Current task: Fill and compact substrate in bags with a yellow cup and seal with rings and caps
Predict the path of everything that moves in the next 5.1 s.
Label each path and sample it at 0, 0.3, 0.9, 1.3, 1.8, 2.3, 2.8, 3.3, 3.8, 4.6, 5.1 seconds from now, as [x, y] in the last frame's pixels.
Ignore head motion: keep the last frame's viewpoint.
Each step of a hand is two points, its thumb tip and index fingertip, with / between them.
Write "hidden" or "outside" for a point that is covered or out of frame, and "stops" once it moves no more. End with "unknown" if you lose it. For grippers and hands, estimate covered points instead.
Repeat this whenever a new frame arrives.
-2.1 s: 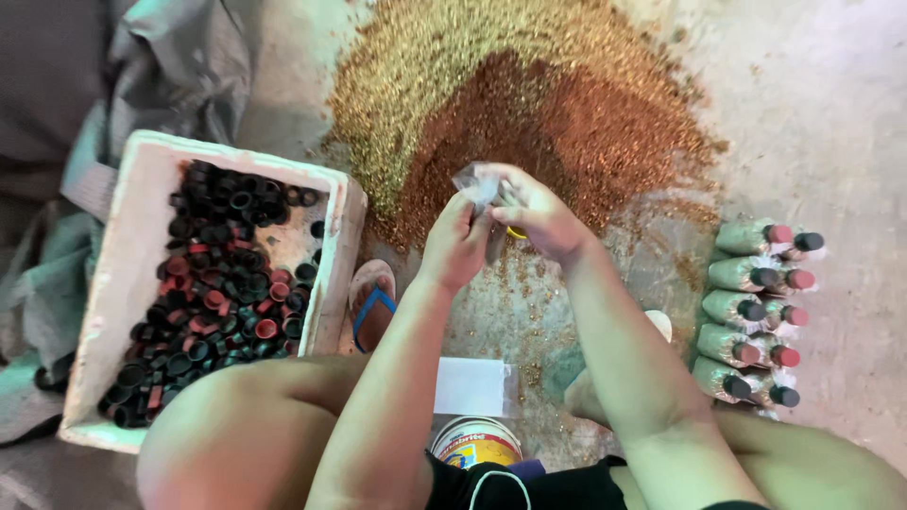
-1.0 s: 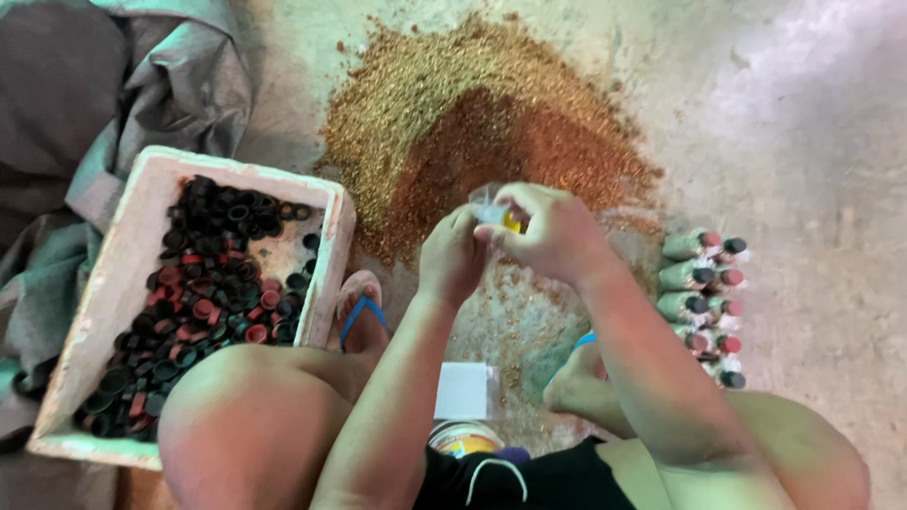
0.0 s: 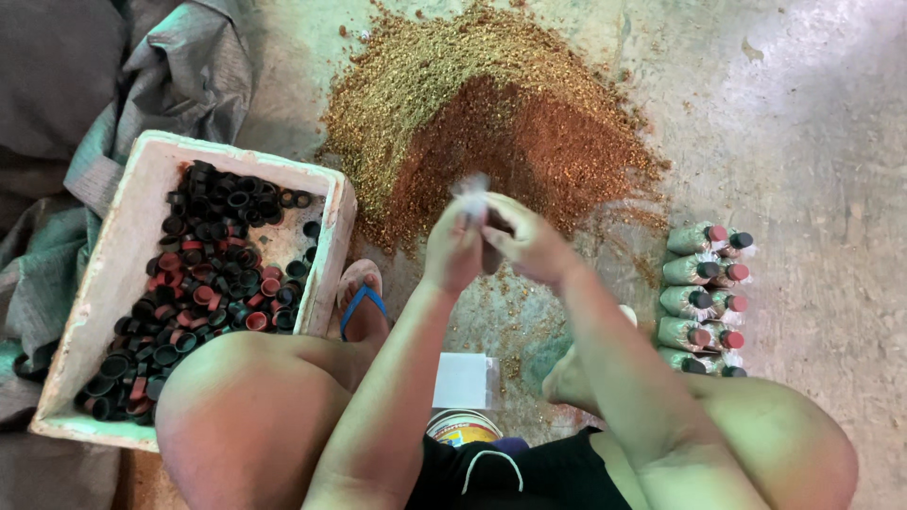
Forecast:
substrate-filled plastic bag: [486, 238] [476, 230] [490, 234] [495, 271] [483, 259] [487, 260] [482, 225] [495, 218] [492, 222] [479, 221] [401, 154]
left hand: [480, 209]/[486, 207] [474, 201]/[493, 199] [494, 218]/[502, 188] [479, 236]/[490, 239] [464, 228]/[470, 231] [469, 229]/[471, 228] [484, 206]/[483, 202] [498, 203]/[509, 178] [493, 207]/[503, 201] [492, 220]/[485, 215] [388, 124]/[379, 98]
right hand: [484, 237]/[477, 205] [479, 239]/[474, 201] [489, 221]/[486, 217] [478, 234]/[478, 236] [463, 233]/[469, 237] [466, 224]/[469, 229] [476, 215]/[463, 212] [477, 233]/[478, 214] [477, 240]/[466, 203] [476, 198]/[467, 197] [367, 191]/[375, 112]

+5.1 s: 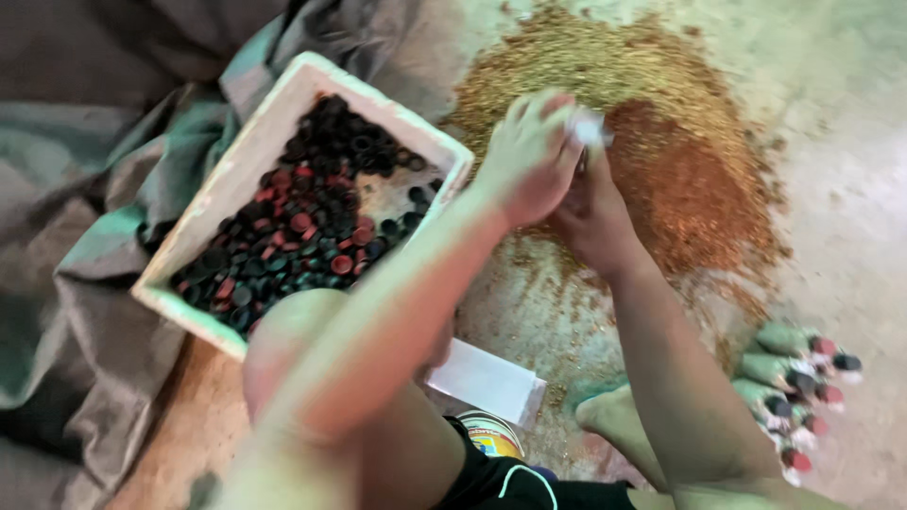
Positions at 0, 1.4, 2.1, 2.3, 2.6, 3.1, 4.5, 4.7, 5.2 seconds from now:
substrate-filled plastic bag: [578, 170] [385, 197] [401, 202] [407, 207] [409, 213] [404, 214] [401, 209] stops
black plastic neck ring: hidden hidden [396, 179] [391, 173] [386, 176] [394, 188] [395, 197] [399, 203] hidden
left hand: [579, 136]/[574, 104] [389, 195]/[388, 192] [403, 199]/[405, 191] [400, 196]/[401, 171] [403, 195]/[400, 177] [404, 202]/[410, 179] [405, 211]/[397, 186] [405, 217]/[397, 189] [397, 201]/[397, 187]
right hand: [533, 197]/[573, 120] [421, 205]/[427, 212] [399, 189]/[399, 170] [392, 181]/[390, 162] [382, 181]/[383, 168] [396, 199]/[384, 182] [391, 200]/[393, 197] [395, 202]/[398, 202] [384, 204]/[397, 204]

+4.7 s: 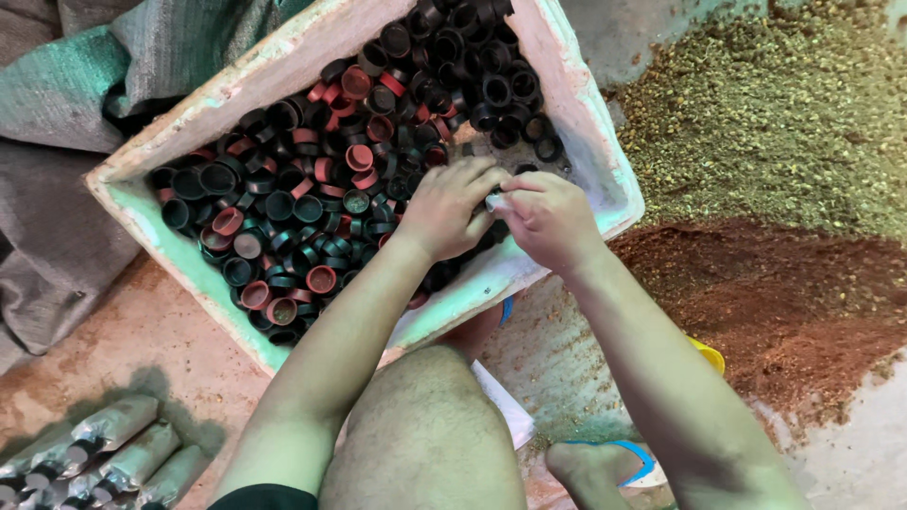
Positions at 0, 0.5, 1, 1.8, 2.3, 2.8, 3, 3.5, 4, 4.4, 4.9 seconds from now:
substrate-filled plastic bag: [496, 210] [490, 212] [488, 214] [489, 199] [483, 203] [492, 193] [489, 191] [478, 186] [483, 193] [484, 189] [474, 188]
black plastic neck ring: [497, 193] hidden hidden hidden hidden [494, 201] [493, 199] [491, 194] [493, 193] [489, 192] [477, 194]
left hand: [495, 214]/[504, 173] [499, 199]/[508, 174] [484, 216]/[498, 173] [487, 214]/[493, 179] [495, 208]/[498, 170] [503, 217]/[499, 180] [498, 218]/[500, 179] [497, 216]/[467, 173] [501, 207]/[495, 172] [496, 208]/[493, 174] [494, 201]/[487, 174]
right hand: [497, 201]/[501, 203] [481, 199]/[499, 204] [489, 222]/[473, 190] [482, 200]/[498, 207] [485, 197]/[504, 206] [489, 219]/[492, 198] [487, 200]/[497, 197] [493, 176]/[495, 179] [500, 168]/[511, 170] [494, 184]/[500, 190] [492, 174]/[499, 186]

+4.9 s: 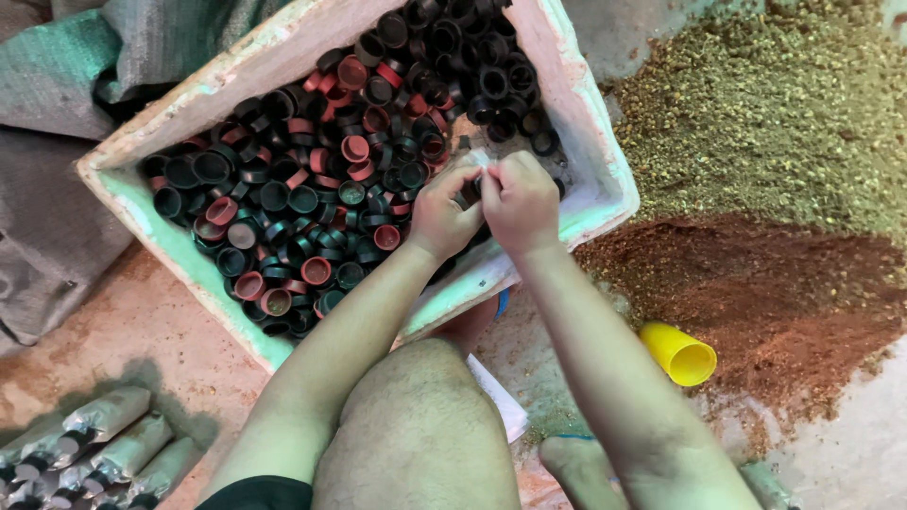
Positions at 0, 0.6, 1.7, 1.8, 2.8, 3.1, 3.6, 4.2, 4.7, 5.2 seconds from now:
substrate-filled plastic bag: [472, 181] [478, 194] [478, 180] [479, 183] [485, 189] [481, 180] [501, 188] [791, 437] outside [719, 498]
black plastic neck ring: [475, 187] [492, 188] [489, 180] [491, 181] [495, 189] hidden hidden hidden hidden hidden
black plastic cap: hidden hidden hidden hidden [501, 187] [500, 184] [517, 182] [815, 434] outside [733, 493]
left hand: [492, 195]/[485, 167] [495, 204]/[490, 169] [497, 199]/[489, 157] [501, 200]/[494, 159] [506, 204]/[505, 172] [493, 200]/[476, 146] [516, 213]/[507, 148] outside/[859, 373] outside [755, 454]/[745, 430]
right hand: [490, 167]/[497, 179] [502, 195]/[479, 170] [493, 215]/[513, 206] [511, 209]/[524, 200] [503, 201]/[499, 179] [495, 201]/[501, 171] [525, 163]/[531, 147] [878, 453]/[794, 403] outside outside/[801, 508]

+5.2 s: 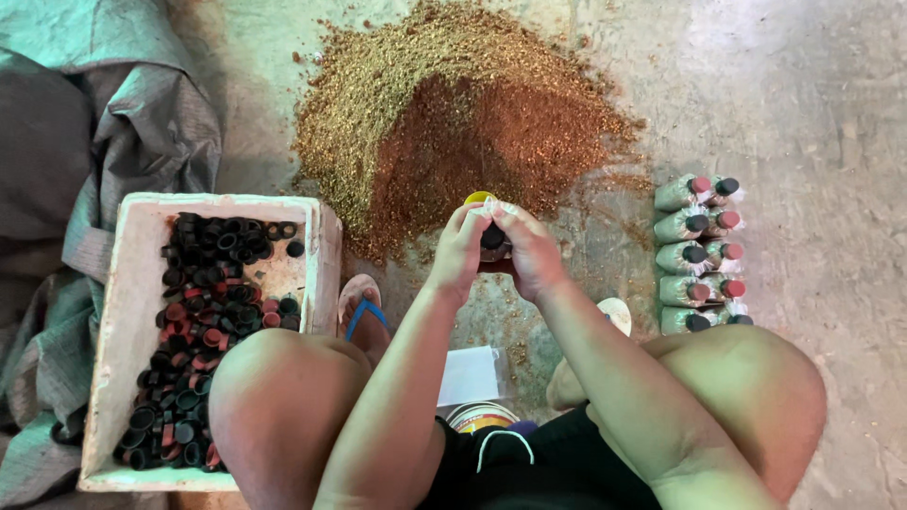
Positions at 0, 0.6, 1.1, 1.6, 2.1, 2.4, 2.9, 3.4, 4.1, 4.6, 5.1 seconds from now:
substrate-filled plastic bag: [493, 246] [498, 249] [492, 243] [487, 253] [516, 232] [654, 200] [694, 259] [575, 237] [612, 253] [695, 362] [695, 362]
black plastic cap: [492, 237] [505, 245] [494, 235] [485, 252] [515, 225] [652, 193] [686, 269] [579, 242] [616, 259] [708, 369] [708, 369]
left hand: [484, 209]/[484, 206] [505, 229]/[493, 215] [491, 214]/[486, 213] [494, 222]/[486, 218] [504, 205]/[501, 199] [645, 170]/[635, 181] [693, 261]/[684, 260] [572, 256]/[573, 261] [593, 286]/[573, 269] [602, 323]/[591, 316] [453, 279]/[445, 275]
right hand: [492, 209]/[486, 203] [512, 224]/[489, 215] [501, 221]/[486, 217] [487, 235]/[482, 222] [527, 215]/[526, 203] [671, 178]/[665, 176] [682, 255]/[697, 240] [571, 236]/[589, 216] [615, 253]/[629, 258] [726, 341]/[719, 338] [476, 257]/[480, 254]

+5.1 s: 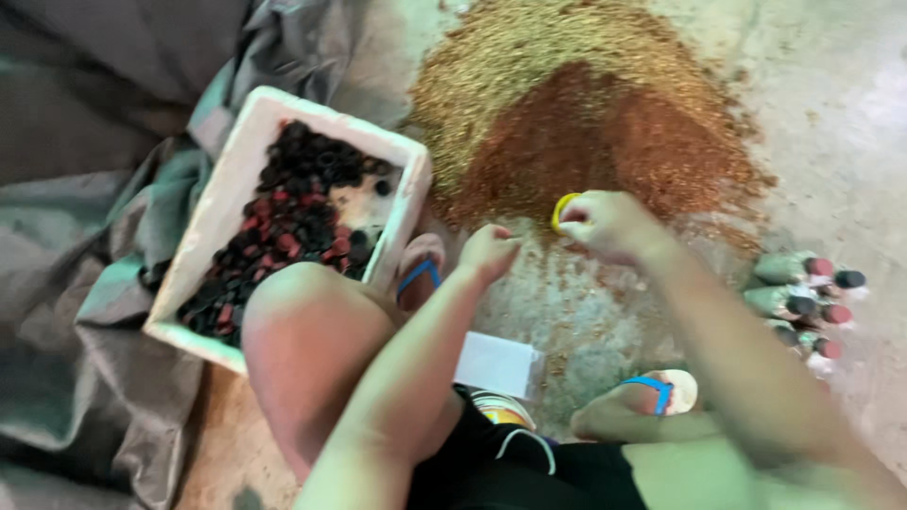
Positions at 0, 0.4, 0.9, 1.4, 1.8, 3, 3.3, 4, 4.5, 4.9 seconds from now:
empty clear plastic bag: hidden hidden [504, 348] [504, 348] [504, 326] [576, 226] [582, 219] [565, 215] [568, 261] [544, 238]
stack of flat plastic bags: [495, 366] [495, 366] [495, 366] [495, 366] [492, 336] [478, 359] [504, 342] stops
left hand: [521, 244]/[512, 238] [496, 277]/[496, 278] [492, 320]/[489, 320] [507, 339]/[505, 335] [518, 312]/[512, 309] [543, 335]/[537, 334] [512, 201]/[542, 220] [513, 173]/[506, 175] [563, 200]/[561, 217] [550, 195]/[555, 189]
right hand: [559, 227]/[562, 225] [511, 272]/[512, 272] [534, 343]/[539, 341] [529, 358]/[523, 355] [527, 309]/[526, 310] [589, 207]/[582, 217] [619, 170]/[617, 184] [620, 180]/[612, 199] [558, 197]/[555, 213] [545, 206]/[538, 203]

